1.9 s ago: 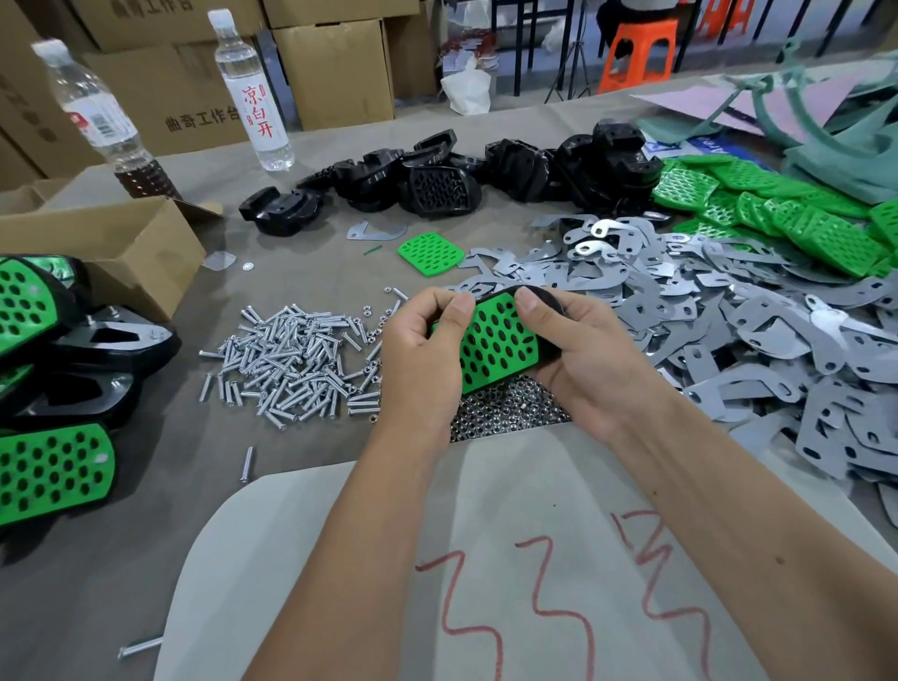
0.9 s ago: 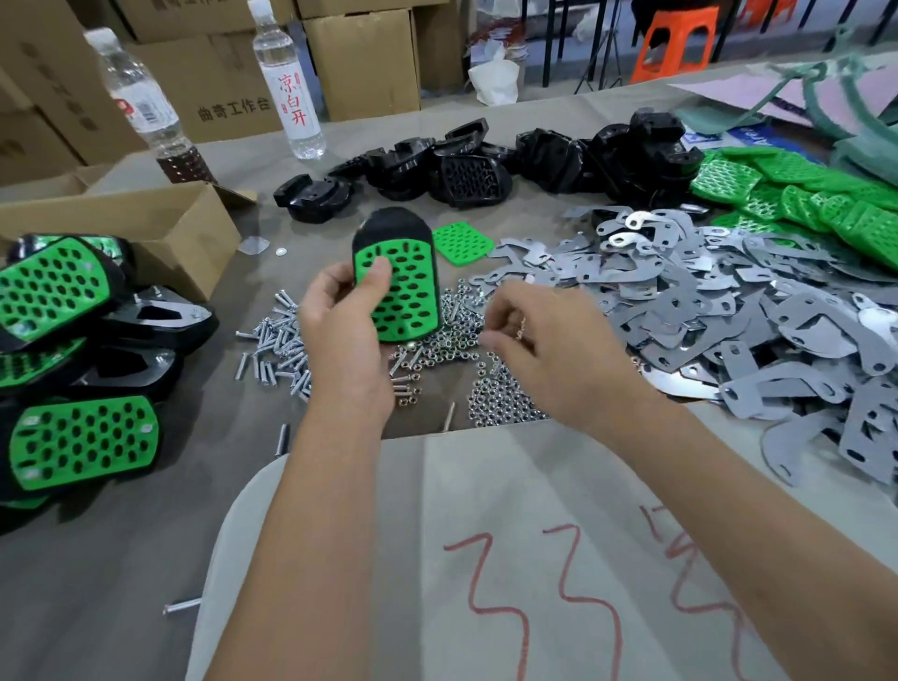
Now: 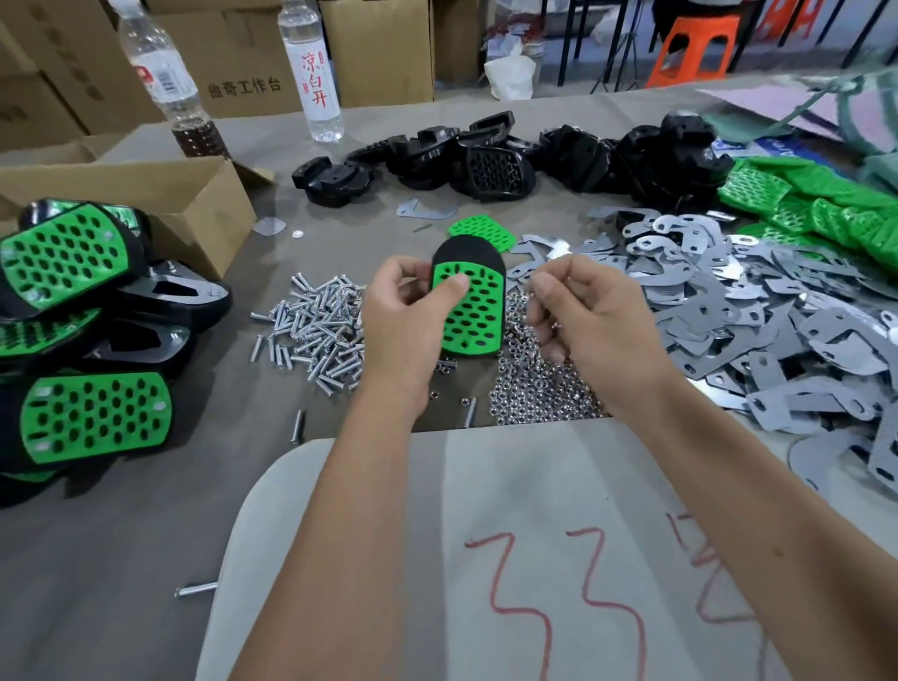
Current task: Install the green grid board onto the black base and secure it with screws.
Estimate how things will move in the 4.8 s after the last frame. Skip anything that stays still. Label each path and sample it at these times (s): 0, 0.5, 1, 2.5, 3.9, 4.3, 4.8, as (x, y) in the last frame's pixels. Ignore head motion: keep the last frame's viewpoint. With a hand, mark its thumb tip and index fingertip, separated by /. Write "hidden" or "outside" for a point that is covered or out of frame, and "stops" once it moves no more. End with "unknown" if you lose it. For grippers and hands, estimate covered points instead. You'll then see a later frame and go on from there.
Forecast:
black base with green grid board: (469, 298) (504, 313) (511, 316) (490, 299) (470, 273) (481, 272) (447, 269)
small bunch of silver screws: (540, 288) (589, 290) (583, 299) hidden hidden hidden hidden
left hand: (460, 281)/(439, 281) (505, 292)/(478, 293) (512, 292)/(485, 293) (484, 279)/(464, 278) (471, 271)/(448, 261) (487, 273)/(462, 263) (445, 264)/(428, 254)
right hand: (538, 282)/(527, 291) (536, 276)/(543, 274) (535, 289)/(545, 294) (558, 301)/(539, 285) (510, 315)/(522, 332) (506, 322)/(526, 334) (477, 336)/(505, 328)

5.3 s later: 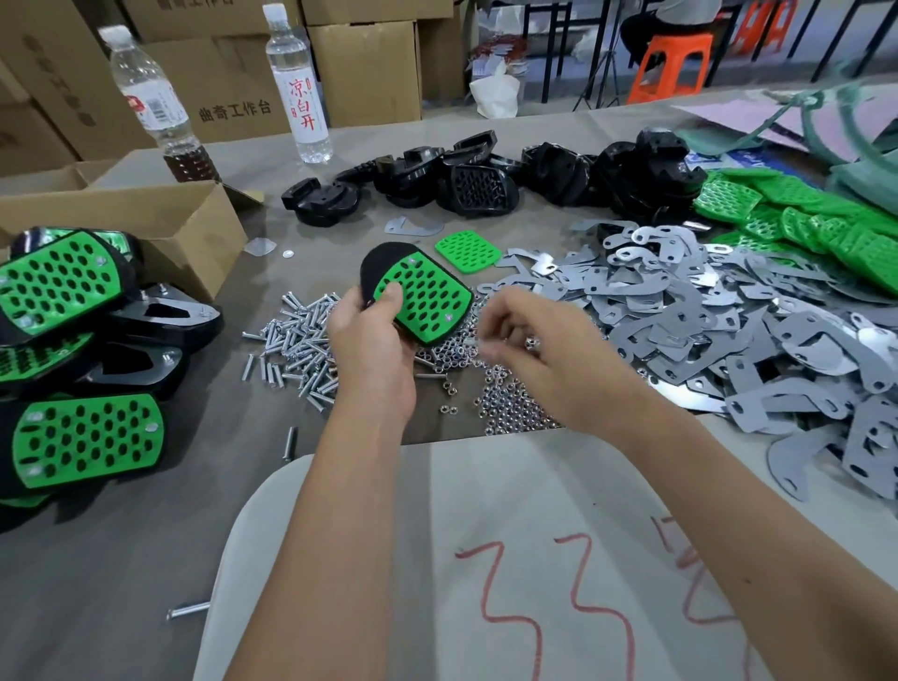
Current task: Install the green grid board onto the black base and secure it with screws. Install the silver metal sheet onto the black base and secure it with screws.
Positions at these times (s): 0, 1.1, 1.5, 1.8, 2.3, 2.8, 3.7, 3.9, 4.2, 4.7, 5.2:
black base with green grid board: (417, 293) (515, 354) (515, 346) (501, 333) (497, 332) (487, 290) (615, 309) (645, 303) (639, 294) (678, 302) (704, 324)
left hand: (400, 294)/(402, 275) (482, 311)/(500, 289) (498, 281)/(504, 302) (483, 285)/(486, 297) (468, 299)/(477, 284) (458, 262)/(462, 264) (625, 306)/(621, 293) (645, 303)/(639, 282) (640, 296)/(627, 278) (699, 300)/(678, 289) (716, 324)/(706, 306)
right hand: (483, 345)/(477, 339) (511, 302)/(518, 311) (519, 281)/(530, 291) (529, 274)/(532, 278) (513, 294)/(506, 300) (508, 308)/(508, 307) (756, 355)/(765, 355) (696, 305)/(689, 368) (681, 305)/(690, 362) (762, 286)/(785, 358) (821, 309)/(835, 325)

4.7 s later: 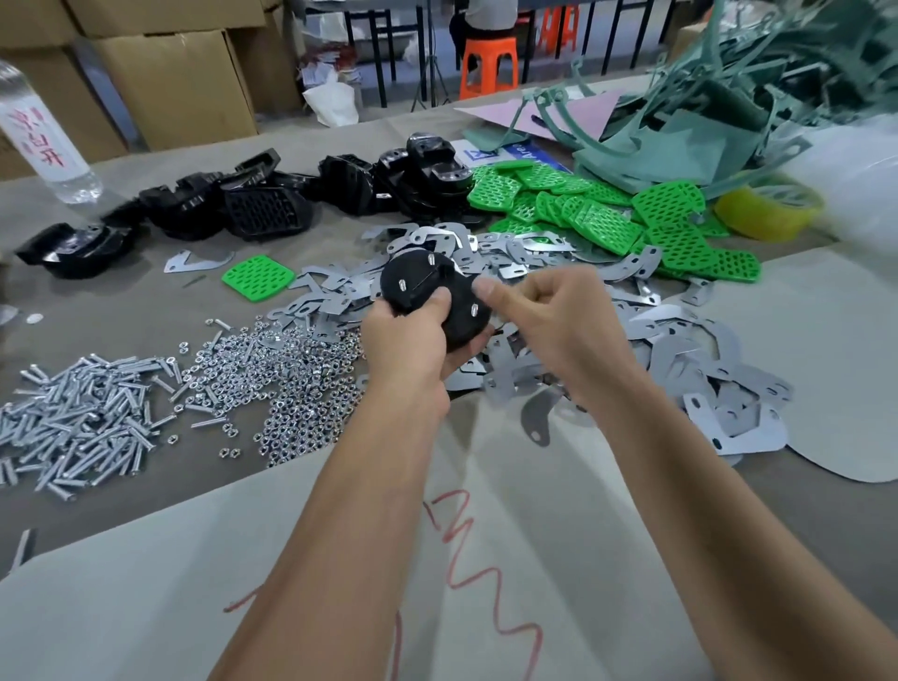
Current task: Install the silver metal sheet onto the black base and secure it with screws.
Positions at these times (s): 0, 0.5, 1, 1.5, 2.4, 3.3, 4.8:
black base with green grid board: (436, 296) (454, 313) (288, 345) (285, 346) (290, 346) (277, 340) (296, 342)
curved silver metal sheet: hidden (558, 315) (309, 337) (316, 335) (314, 338) (307, 336) (322, 330)
left hand: (448, 292)/(437, 284) (460, 312)/(454, 296) (296, 346)/(287, 336) (292, 348)/(289, 328) (298, 347)/(290, 311) (288, 335)/(278, 310) (315, 361)/(299, 325)
right hand: (479, 273)/(517, 330) (546, 281)/(554, 292) (309, 323)/(309, 339) (314, 320)/(319, 334) (314, 320)/(319, 341) (315, 330)/(319, 365) (328, 324)/(334, 347)

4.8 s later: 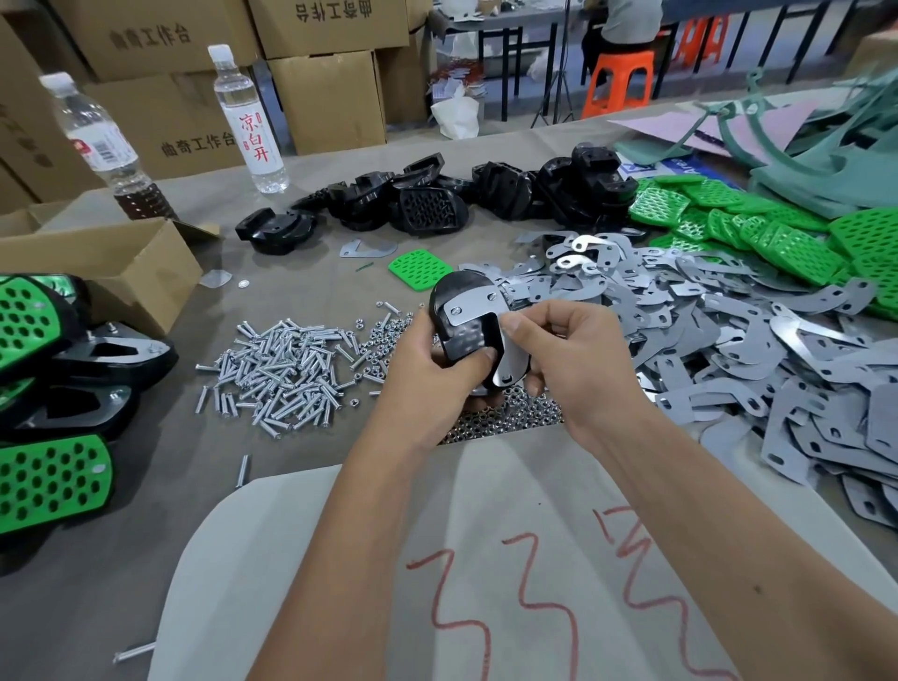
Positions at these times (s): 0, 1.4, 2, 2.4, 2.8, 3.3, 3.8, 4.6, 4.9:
black base with green grid board: (474, 330) (478, 315) (457, 333) (454, 330) (449, 331) (465, 328) (473, 343) (481, 338) (487, 340)
curved silver metal sheet: (498, 323) (496, 308) (480, 324) (476, 321) (472, 323) (486, 321) (494, 342) (502, 335) (509, 337)
left hand: (489, 351)/(482, 315) (476, 347)/(488, 327) (466, 332)/(462, 306) (466, 325)/(460, 289) (460, 327)/(456, 289) (471, 316)/(469, 295) (474, 331)/(475, 300) (481, 326)/(471, 319) (486, 327)/(481, 322)
right hand: (505, 318)/(506, 340) (493, 320)/(516, 343) (475, 339)/(496, 352) (473, 339)/(494, 351) (465, 345)/(489, 358) (483, 338)/(506, 350) (487, 334)/(487, 303) (494, 329)/(501, 289) (496, 328)/(515, 285)

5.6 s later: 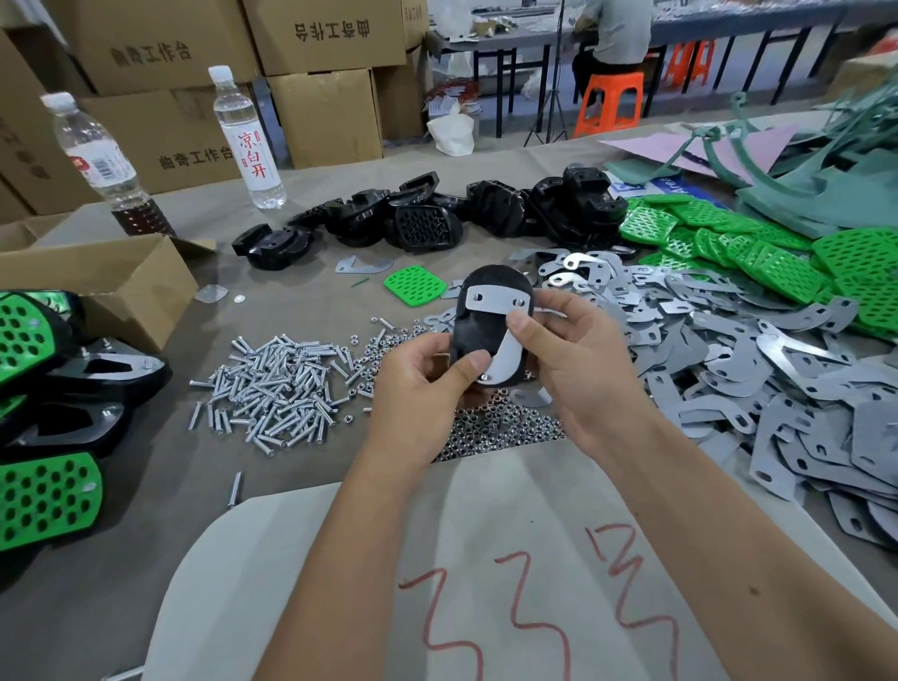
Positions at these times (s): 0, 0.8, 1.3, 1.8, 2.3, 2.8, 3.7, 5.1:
black base with green grid board: (491, 326) (614, 264) (593, 269) (486, 331) (471, 337) (462, 349) (461, 345) (382, 360)
curved silver metal sheet: (511, 323) (637, 262) (616, 266) (504, 324) (491, 329) (481, 341) (481, 338) hidden
curved silver metal sheet: hidden hidden (490, 319) (416, 335) (447, 353) (447, 365) (442, 360) (367, 374)
left hand: (479, 356)/(482, 345) (540, 347)/(535, 338) (481, 324)/(485, 331) (413, 338)/(420, 347) (454, 358)/(448, 367) (459, 368)/(436, 384) (461, 353)/(416, 371) (373, 337)/(366, 351)
right hand: (509, 317)/(513, 303) (624, 275)/(620, 281) (607, 276)/(595, 292) (502, 333)/(505, 349) (485, 342)/(490, 353) (476, 351)/(486, 367) (476, 339)/(481, 361) (464, 416)/(468, 411)

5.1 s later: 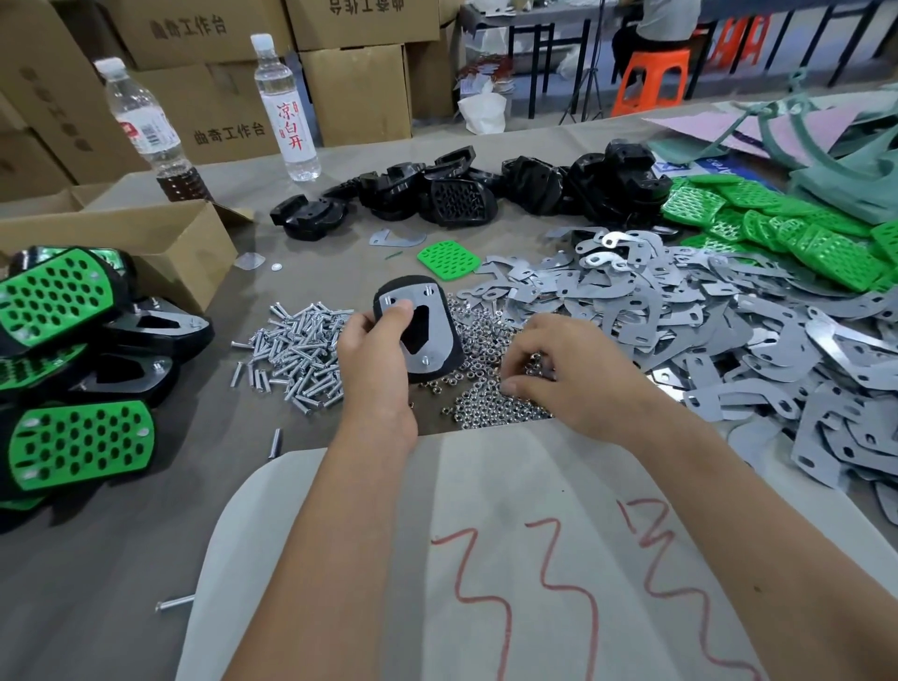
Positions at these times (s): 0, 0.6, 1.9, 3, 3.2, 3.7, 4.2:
black base with green grid board: (418, 329) (451, 339) (482, 358) (490, 363) (489, 365) (494, 364) (497, 360)
curved silver metal sheet: (403, 341) (434, 354) (467, 378) (471, 384) (471, 385) (472, 384) (476, 379)
small bunch of silver nuts: (522, 376) (567, 319) (559, 337) (571, 336) (569, 334) (570, 331) (574, 327)
left hand: (409, 305)/(403, 319) (452, 315)/(445, 320) (486, 329)/(480, 337) (499, 336)/(493, 338) (498, 338)/(490, 347) (493, 340)/(488, 347) (504, 335)/(496, 343)
right hand: (497, 388)/(501, 382) (523, 321)/(525, 315) (511, 336)/(503, 325) (517, 341)/(514, 333) (519, 346)/(510, 335) (523, 344)/(520, 333) (522, 345)/(532, 336)

